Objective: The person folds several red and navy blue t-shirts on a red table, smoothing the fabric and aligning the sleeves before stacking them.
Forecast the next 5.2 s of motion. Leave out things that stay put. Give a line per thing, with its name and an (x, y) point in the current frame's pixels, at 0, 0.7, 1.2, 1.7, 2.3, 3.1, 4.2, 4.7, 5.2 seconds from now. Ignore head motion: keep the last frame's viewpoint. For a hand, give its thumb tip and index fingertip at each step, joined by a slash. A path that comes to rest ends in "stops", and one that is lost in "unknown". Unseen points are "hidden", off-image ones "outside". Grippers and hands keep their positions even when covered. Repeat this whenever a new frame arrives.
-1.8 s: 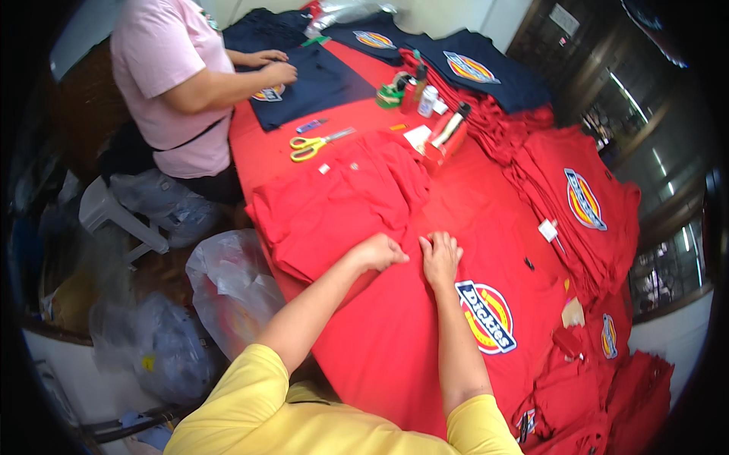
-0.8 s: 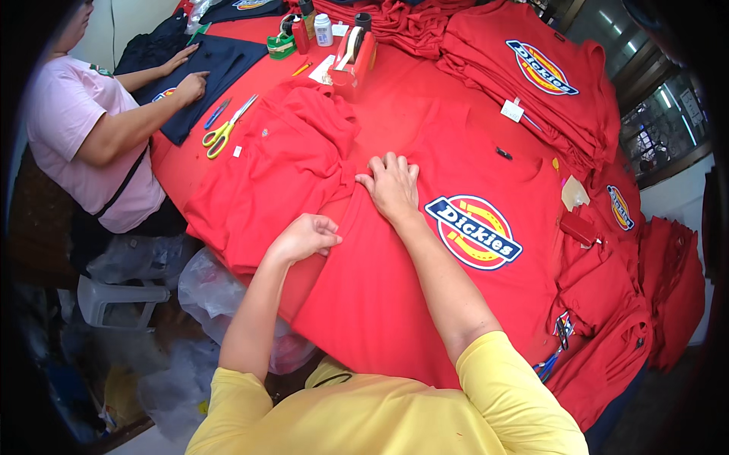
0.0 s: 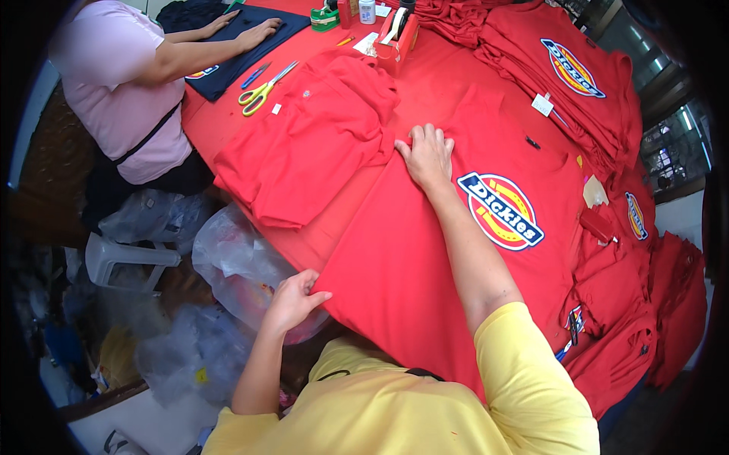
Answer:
red Dickies t-shirt: (456, 245) (439, 282) (461, 305) (528, 185) stops
navy Dickies t-shirt: (241, 48) (241, 48) (241, 48) (241, 48) (241, 48) (241, 48) (662, 281) (424, 393) (470, 327)
left hand: (326, 295)/(322, 286) (297, 333)/(301, 323) (240, 331)/(239, 308) (111, 41)/(120, 15) (699, 203)/(693, 161) (310, 406)/(316, 395) unknown
right hand: (396, 145)/(412, 138) (493, 372)/(509, 360) (448, 419)/(457, 417) (429, 390)/(443, 385) (422, 394)/(431, 389) (481, 401)/(486, 393) unknown

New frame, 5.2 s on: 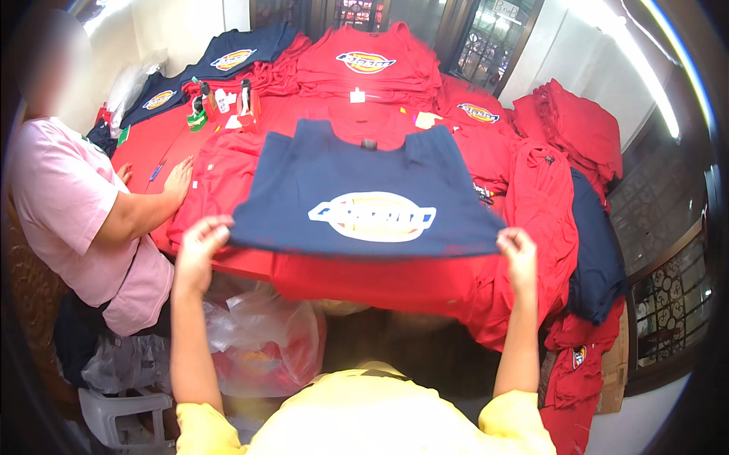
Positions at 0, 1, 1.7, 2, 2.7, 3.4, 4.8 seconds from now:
navy Dickies t-shirt: (364, 196) (366, 235) (363, 231) (363, 229) (364, 214) (365, 220) (357, 237)
left hand: (226, 232)/(229, 221) (321, 176)/(316, 174) (317, 177)/(312, 178) (317, 179)/(308, 176) (416, 284)/(431, 268) (311, 172)/(305, 173) (294, 298)/(286, 300)
right hand: (501, 238)/(501, 236) (412, 178)/(414, 178) (408, 174)/(410, 176) (404, 175)/(407, 175) (412, 175)/(419, 176) (408, 176)/(416, 178) (459, 305)/(477, 298)

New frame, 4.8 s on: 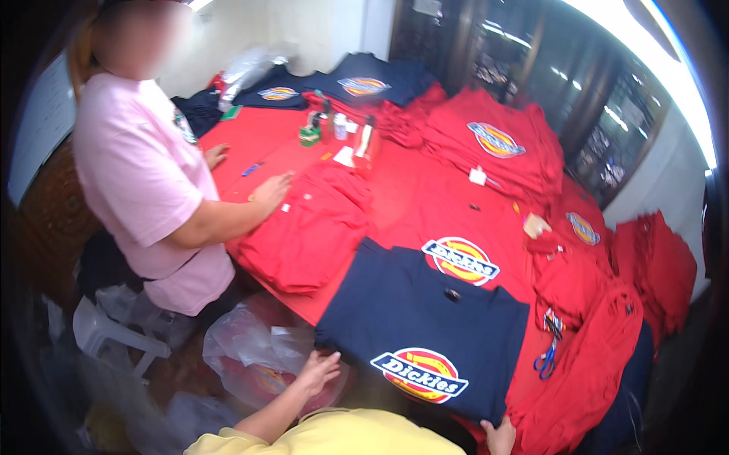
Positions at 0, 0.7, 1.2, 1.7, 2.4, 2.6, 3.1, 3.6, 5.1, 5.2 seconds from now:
red Dickies t-shirt: (467, 233) (467, 233) (467, 233) (441, 309) (441, 328) (439, 320) (443, 252) (439, 278) (428, 300) (430, 300)
navy Dickies t-shirt: (424, 330) (342, 209) (267, 238) (296, 243) (296, 243) (296, 243) (296, 243) (296, 243) hidden hidden
left hand: (338, 355)/(329, 350) (212, 120)/(219, 118) (185, 216)/(198, 214) (394, 414)/(406, 396) (395, 423)/(397, 421) (401, 420)/(399, 414) (245, 162)/(261, 144) (280, 93)/(283, 83) (378, 332)/(383, 309) (378, 332)/(384, 310)
right hand: (482, 423)/(501, 420) (416, 305)/(415, 305) (433, 409)/(434, 405) (442, 407)/(442, 406) (399, 428)/(404, 413) (407, 419)/(403, 410) (574, 386)/(568, 370) (649, 226)/(640, 208) (456, 389)/(460, 377) (447, 392)/(453, 377)

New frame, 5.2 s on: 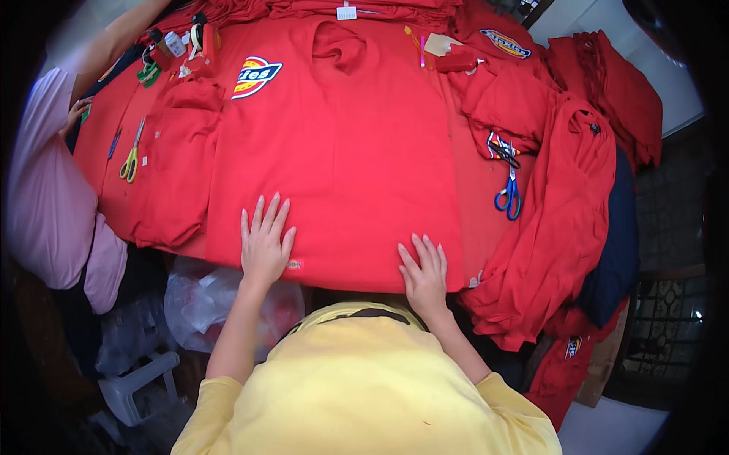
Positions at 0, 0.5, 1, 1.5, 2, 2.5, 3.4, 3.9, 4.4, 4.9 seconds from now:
red Dickies t-shirt: (339, 165) (338, 157) (341, 175) (329, 153) (330, 167) (336, 167) (336, 160) (322, 158) (321, 152) (317, 152)
red squeeze bottle with white nozzle: (456, 63) (456, 63) (456, 63) (456, 63) (456, 63) (456, 63) (447, 63) (424, 89) (380, 216) (372, 219)
left hand: (291, 230)/(285, 202) (289, 234)/(283, 206) (317, 114)/(316, 96) (277, 140)/(276, 121) (219, 245)/(215, 225) (312, 284)/(316, 276) (298, 210)/(313, 198) (311, 215)/(317, 201) (339, 225)/(332, 201) (335, 226)/(330, 205)
right hand: (402, 268)/(401, 249) (401, 288)/(399, 263) (334, 119)/(335, 96) (364, 111)/(374, 84) (421, 213)/(420, 192) (416, 289)/(421, 281) (446, 61)/(441, 72) (432, 97)/(431, 91) (392, 219)/(387, 204) (387, 221)/(387, 206)

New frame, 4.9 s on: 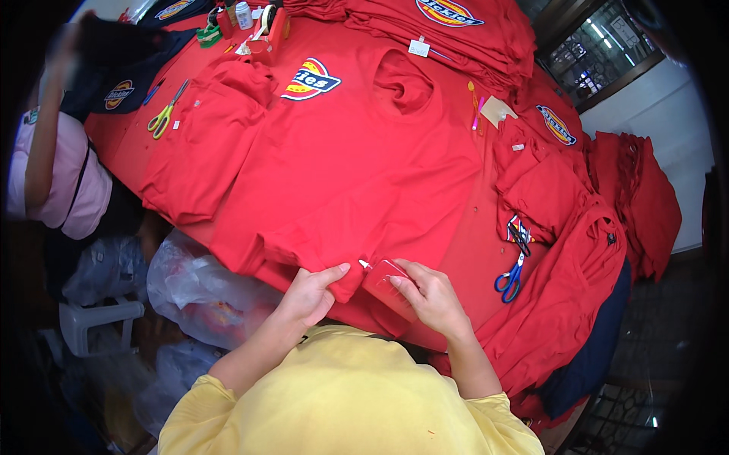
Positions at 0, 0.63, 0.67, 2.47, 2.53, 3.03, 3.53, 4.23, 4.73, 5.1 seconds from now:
red Dickies t-shirt: (351, 185) (373, 177) (373, 175) (340, 193) (327, 191) (332, 194) (342, 191) (331, 199) stops
red squeeze bottle with white nozzle: (388, 286) (502, 157) (503, 150) (505, 126) stops
left hand: (346, 266)/(347, 243) (341, 257)/(344, 235) (341, 257)/(344, 235) (364, 237)/(375, 239) (353, 231)/(368, 233) (334, 239)/(347, 241) (367, 239)/(383, 244) (317, 219)/(355, 219) (317, 227)/(359, 228) (317, 247)/(336, 236)
right hand: (396, 278)/(400, 261) (500, 160)/(511, 163) (500, 153)/(512, 158) (342, 247)/(354, 253) (329, 249)/(342, 254) (339, 244)/(349, 248) (356, 240)/(365, 244) (391, 229)/(383, 253) (364, 222)/(352, 234) (360, 220)/(355, 228)

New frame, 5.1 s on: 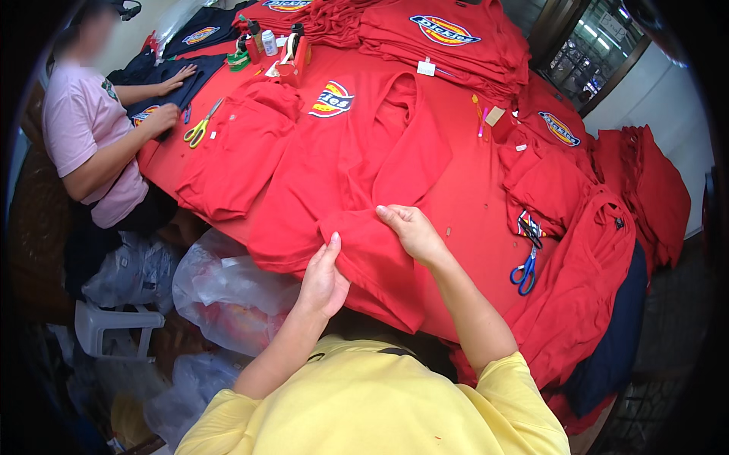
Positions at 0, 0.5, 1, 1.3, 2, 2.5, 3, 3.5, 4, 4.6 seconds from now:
red Dickies t-shirt: (351, 193) (352, 194) (340, 185) (347, 198) (301, 220) (327, 167) (353, 188) (364, 209) (379, 203) (384, 191)
left hand: (340, 234)/(357, 226) (365, 240)/(379, 240) (351, 247)/(360, 251) (370, 300)/(357, 311) (196, 273)/(181, 274) (386, 315)/(397, 282) (304, 216)/(306, 197) (318, 254)/(320, 228) (374, 167)/(376, 149) (384, 167)/(388, 147)
right hand: (377, 211)/(373, 220) (345, 245)/(358, 249) (340, 257)/(354, 259) (429, 266)/(444, 259) (351, 83)/(346, 79) (469, 77)/(468, 67) (398, 245)/(406, 222) (417, 270)/(424, 254) (408, 172)/(413, 157) (418, 169)/(426, 151)

